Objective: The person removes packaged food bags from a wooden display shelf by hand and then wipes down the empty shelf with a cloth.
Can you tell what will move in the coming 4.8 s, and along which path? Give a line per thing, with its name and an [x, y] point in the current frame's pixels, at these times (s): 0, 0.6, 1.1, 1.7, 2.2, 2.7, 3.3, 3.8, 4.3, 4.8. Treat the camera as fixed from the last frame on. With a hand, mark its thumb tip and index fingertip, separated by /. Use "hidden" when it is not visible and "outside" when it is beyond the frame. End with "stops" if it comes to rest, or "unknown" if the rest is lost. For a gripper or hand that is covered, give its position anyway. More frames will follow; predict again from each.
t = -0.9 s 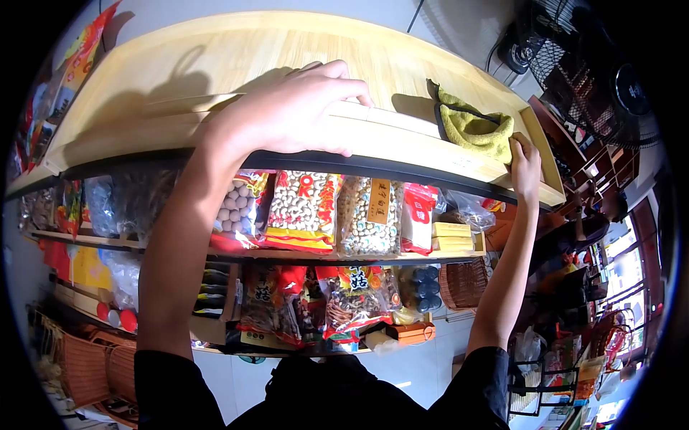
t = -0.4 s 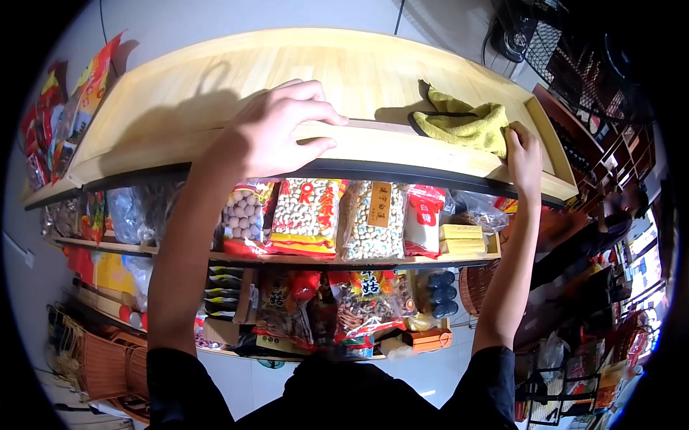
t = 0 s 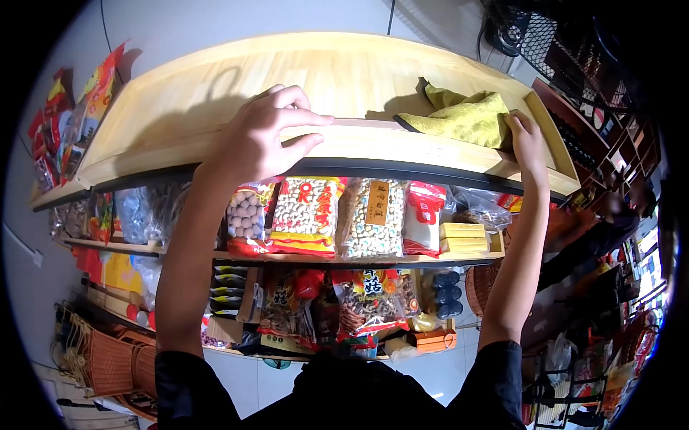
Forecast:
yellow-green cloth with dark trim: [463, 118] [453, 118] [451, 116] [453, 114] [470, 102] [466, 110] [520, 124] [534, 125] [485, 116] [478, 117]
thin light wooden strip: [393, 127] [397, 128] [401, 127] [404, 125] [428, 98] [425, 110] [437, 122] [436, 135] [411, 132] [404, 128]
left hand: [313, 137]/[326, 120] [343, 138]/[352, 122] [343, 132]/[348, 115] [342, 112]/[347, 103] [365, 48]/[367, 59] [369, 82]/[372, 75] [358, 110]/[358, 101] [339, 123]/[338, 122] [312, 118]/[318, 117] [310, 123]/[327, 116]
right hand: [508, 114]/[502, 121] [490, 128]/[488, 119] [485, 122]/[492, 124] [486, 117]/[489, 120] [497, 112]/[495, 112] [497, 123]/[494, 117] [560, 128]/[563, 120] [553, 115]/[562, 104] [491, 128]/[484, 114] [493, 145]/[483, 112]

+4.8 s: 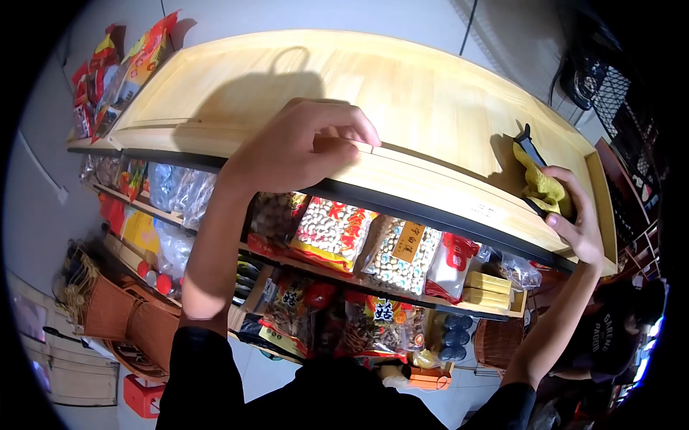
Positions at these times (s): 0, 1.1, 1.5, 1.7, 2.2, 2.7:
yellow-green cloth with dark trim: [540, 181] [543, 171] [548, 171] [549, 171] [551, 172] [555, 172]
thin light wooden strip: [458, 178] [451, 176] [447, 168] [446, 162] [451, 169] [457, 173]
left hand: [351, 147]/[372, 142] [347, 156]/[365, 156] [351, 156]/[362, 154] [352, 157]/[369, 145] [355, 163]/[358, 142] [359, 156]/[380, 147]
right hand: [547, 218]/[546, 174] [561, 193]/[562, 171] [575, 192]/[573, 174] [578, 191]/[576, 174] [579, 190]/[579, 173] [579, 203]/[575, 191]

